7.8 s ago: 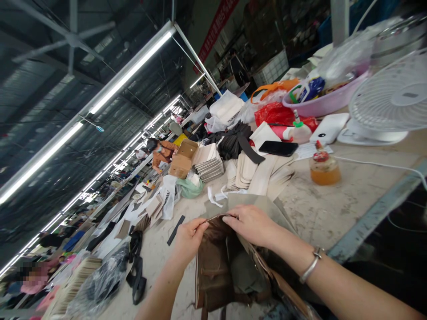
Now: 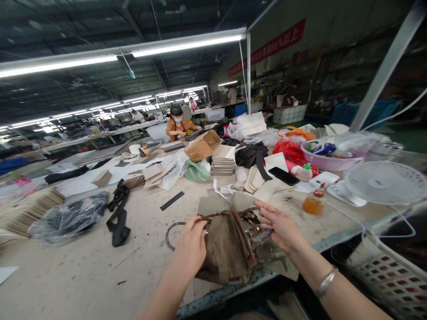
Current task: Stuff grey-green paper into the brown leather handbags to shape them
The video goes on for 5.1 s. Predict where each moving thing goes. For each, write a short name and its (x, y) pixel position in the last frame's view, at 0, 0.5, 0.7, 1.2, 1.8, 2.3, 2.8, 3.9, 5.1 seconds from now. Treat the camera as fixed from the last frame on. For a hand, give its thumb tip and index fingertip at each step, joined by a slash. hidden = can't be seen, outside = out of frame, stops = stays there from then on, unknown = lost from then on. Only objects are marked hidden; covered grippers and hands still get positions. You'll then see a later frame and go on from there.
brown leather handbag: (225, 246) (230, 242) (236, 244) (223, 239) (227, 256) (225, 266) (229, 253) (229, 246) (232, 245)
left hand: (200, 230)/(203, 223) (225, 243)/(228, 241) (218, 227)/(216, 220) (195, 220)/(191, 224) (199, 244)/(214, 233) (218, 257)/(218, 232) (217, 233)/(220, 228) (219, 225)/(223, 224) (224, 218)/(219, 228)
right hand: (259, 209)/(256, 203) (270, 211)/(266, 205) (277, 210)/(270, 204) (266, 250)/(250, 235) (230, 276)/(218, 267) (234, 239)/(234, 244) (239, 228)/(238, 231) (237, 214)/(243, 219) (239, 219)/(244, 219)

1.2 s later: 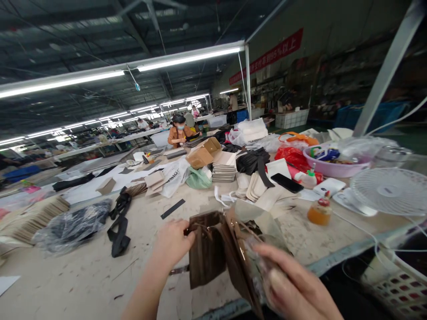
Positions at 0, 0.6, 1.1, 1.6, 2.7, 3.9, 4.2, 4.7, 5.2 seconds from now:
brown leather handbag: (222, 254) (226, 272) (224, 283) (229, 269) (229, 261) (232, 259) stops
left hand: (193, 232)/(189, 236) (198, 258)/(213, 246) (217, 273)/(217, 245) (216, 246)/(220, 240) (219, 237)/(223, 236) (224, 230)/(218, 241) (224, 231)/(218, 241) (224, 232)/(219, 243) (231, 228)/(233, 221)
right hand: (264, 270)/(248, 251) (228, 297)/(215, 286) (234, 253)/(233, 259) (238, 242)/(238, 244) (238, 226)/(243, 231) (239, 231)/(244, 231) (244, 224)/(246, 227) (245, 223)/(245, 220) (243, 222)/(246, 225)

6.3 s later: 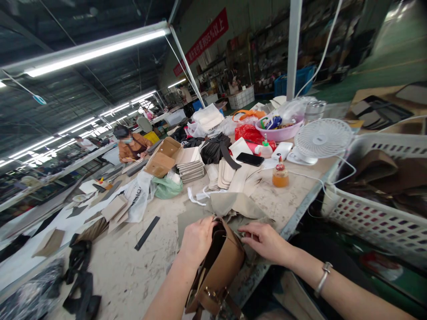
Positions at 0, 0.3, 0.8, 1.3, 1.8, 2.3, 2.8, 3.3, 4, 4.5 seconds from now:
brown leather handbag: (217, 268) (218, 268) (218, 261) (218, 280) (223, 278) (231, 282) (235, 282) (241, 284) (243, 278) (240, 280)
left hand: (213, 222)/(214, 221) (212, 220)/(212, 227) (209, 217)/(206, 224) (189, 240)/(189, 253) (189, 273)/(187, 257) (229, 268)/(232, 256) (235, 277)/(240, 259) (240, 268)/(240, 270) (232, 249)/(234, 255) (235, 245)/(236, 250)
right hand: (243, 238)/(237, 232) (246, 251)/(235, 241) outside/(191, 304) (247, 305)/(228, 271) (244, 246)/(233, 229) (247, 256)/(243, 242) (254, 259)/(243, 254) (253, 261)/(246, 262) (249, 253)/(243, 249) (251, 253)/(248, 257)

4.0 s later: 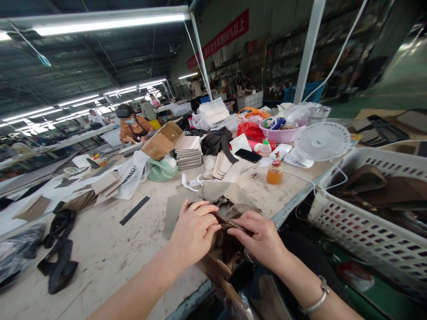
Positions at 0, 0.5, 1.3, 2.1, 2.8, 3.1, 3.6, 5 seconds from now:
brown leather handbag: (222, 251) (220, 252) (210, 256) (207, 257) (209, 258) (210, 255) (204, 259) (207, 252)
left hand: (217, 224)/(218, 230) (220, 221)/(220, 226) (216, 226)/(217, 229) (205, 219)/(203, 222) (205, 218)/(202, 222) (205, 226)/(200, 212) (186, 239)/(194, 211) (191, 216)/(188, 219)
right hand: (232, 230)/(228, 226) (234, 229)/(231, 233) (225, 231)/(229, 229) (221, 230)/(228, 240) (212, 233)/(232, 235) (213, 224)/(228, 231) (214, 232)/(229, 241) (205, 227)/(216, 228)

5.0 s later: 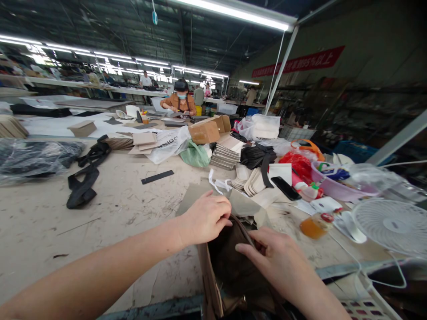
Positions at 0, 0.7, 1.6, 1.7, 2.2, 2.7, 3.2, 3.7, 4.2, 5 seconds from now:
brown leather handbag: (237, 274) (233, 270) (233, 267) (233, 266) (237, 268) (238, 263) (242, 262) (245, 264) (237, 262) (242, 261)
left hand: (230, 222)/(226, 223) (230, 216)/(225, 217) (230, 215)/(225, 216) (230, 215)/(226, 216) (231, 216)/(227, 217) (224, 224)/(228, 208) (227, 217)/(226, 222) (227, 213)/(223, 221) (220, 223)/(223, 211) (228, 220)/(230, 208)
right hand: (241, 244)/(251, 251) (244, 233)/(254, 253) (239, 229)/(248, 243) (239, 229)/(248, 244) (234, 226)/(245, 241) (241, 222)/(245, 234) (243, 220)/(246, 232) (241, 224)/(240, 218) (238, 216)/(235, 220) (243, 214)/(242, 221)

